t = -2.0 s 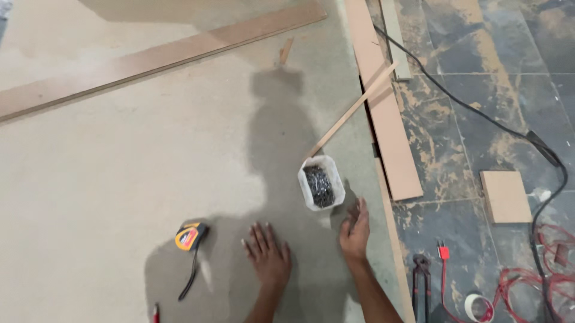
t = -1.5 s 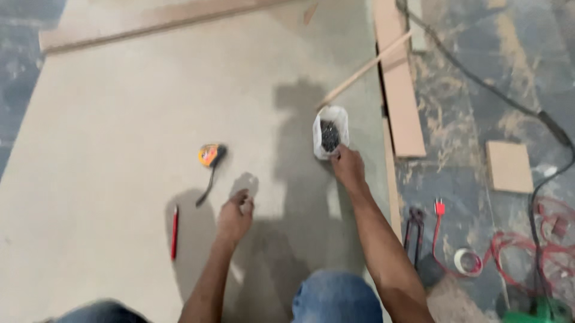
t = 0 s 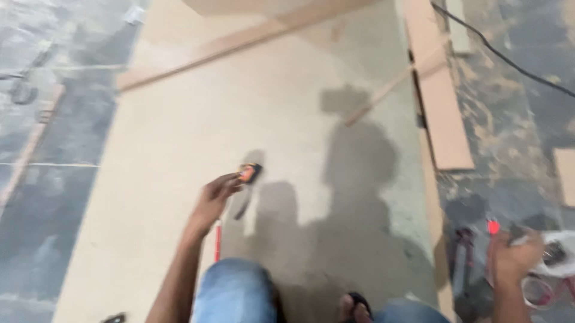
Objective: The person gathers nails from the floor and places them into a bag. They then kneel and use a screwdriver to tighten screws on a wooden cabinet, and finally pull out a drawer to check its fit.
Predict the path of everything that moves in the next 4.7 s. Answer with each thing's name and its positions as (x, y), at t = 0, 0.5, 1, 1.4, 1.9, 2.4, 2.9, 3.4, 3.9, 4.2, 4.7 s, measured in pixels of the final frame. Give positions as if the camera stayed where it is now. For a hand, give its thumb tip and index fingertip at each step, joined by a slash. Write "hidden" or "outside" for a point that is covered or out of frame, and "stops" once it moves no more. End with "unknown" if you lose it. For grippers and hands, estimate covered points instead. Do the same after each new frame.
left hand: (232, 181)/(240, 176) (319, 159)/(321, 134) (304, 153)/(311, 139) (292, 152)/(296, 139) (299, 156)/(302, 154) (314, 170)/(314, 156) (301, 147)/(298, 134) (305, 135)/(298, 116) (306, 140)/(298, 122) stops
right hand: (499, 225)/(516, 222) (310, 160)/(314, 152) (320, 165)/(323, 169) (304, 173)/(305, 173) (294, 172)/(294, 162) (289, 180)/(287, 164) (321, 155)/(324, 135) (326, 148)/(338, 130) (327, 152)/(342, 137) (327, 149)/(341, 134) (326, 147)/(339, 130)

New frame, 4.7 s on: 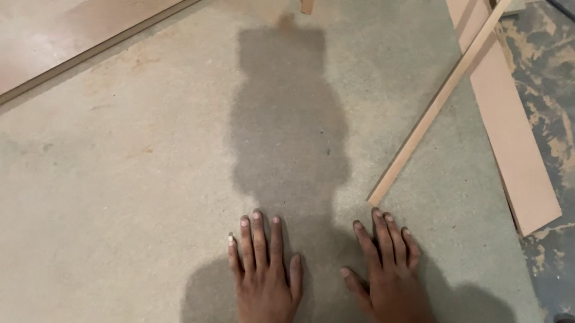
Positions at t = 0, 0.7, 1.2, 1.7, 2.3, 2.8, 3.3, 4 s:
left hand: (295, 256)/(271, 221) (297, 257)/(274, 220) (296, 260)/(285, 232) outside outside outside outside (159, 180)/(130, 163)
right hand: (344, 269)/(361, 226) (345, 268)/(364, 224) (349, 280)/(359, 224) outside outside outside outside/(384, 318) (269, 61)/(281, 26)

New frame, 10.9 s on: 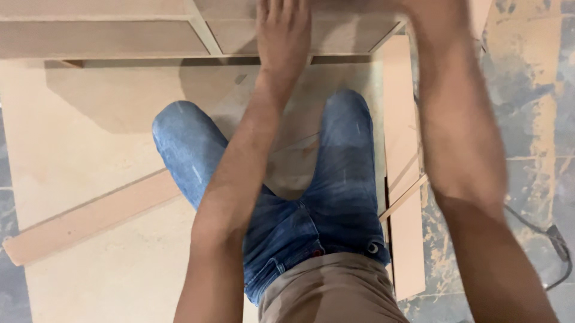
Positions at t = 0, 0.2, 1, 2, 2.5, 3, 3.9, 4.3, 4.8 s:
yellow and black screwdriver: hidden (388, 1) outside outside outside outside (444, 12) (437, 17) (422, 23)
wooden cabinet drawer: (332, 11) (332, 11) (332, 11) (332, 11) (332, 11) (332, 11) (332, 11) (332, 11) outside
left hand: (303, 16)/outside (296, 14)/outside (300, 14)/outside outside unknown

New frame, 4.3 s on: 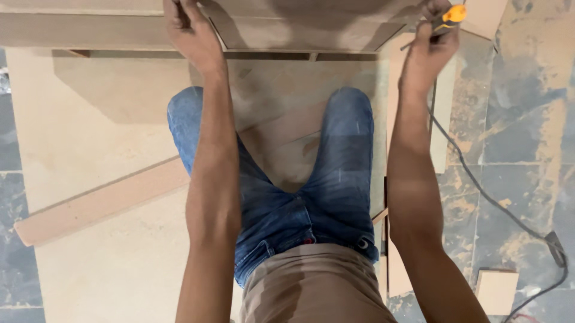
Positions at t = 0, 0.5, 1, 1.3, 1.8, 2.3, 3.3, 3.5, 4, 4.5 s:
yellow and black screwdriver: (446, 21) (430, 26) (428, 22) (433, 18) (436, 21) (440, 18) (451, 13) (447, 16) (439, 15) (460, 55)
wooden cabinet drawer: (314, 11) outside outside outside outside outside outside outside outside (322, 35)
left hand: outside/(188, 3) outside outside outside outside outside outside outside outside (199, 39)/(179, 28)
right hand: (425, 22)/(432, 6) (414, 24)/(441, 2) (413, 23)/outside (418, 19)/outside (421, 19)/outside (424, 18)/outside (431, 12)/outside (429, 14)/(438, 1) (424, 19)/(436, 1) (440, 55)/(448, 43)

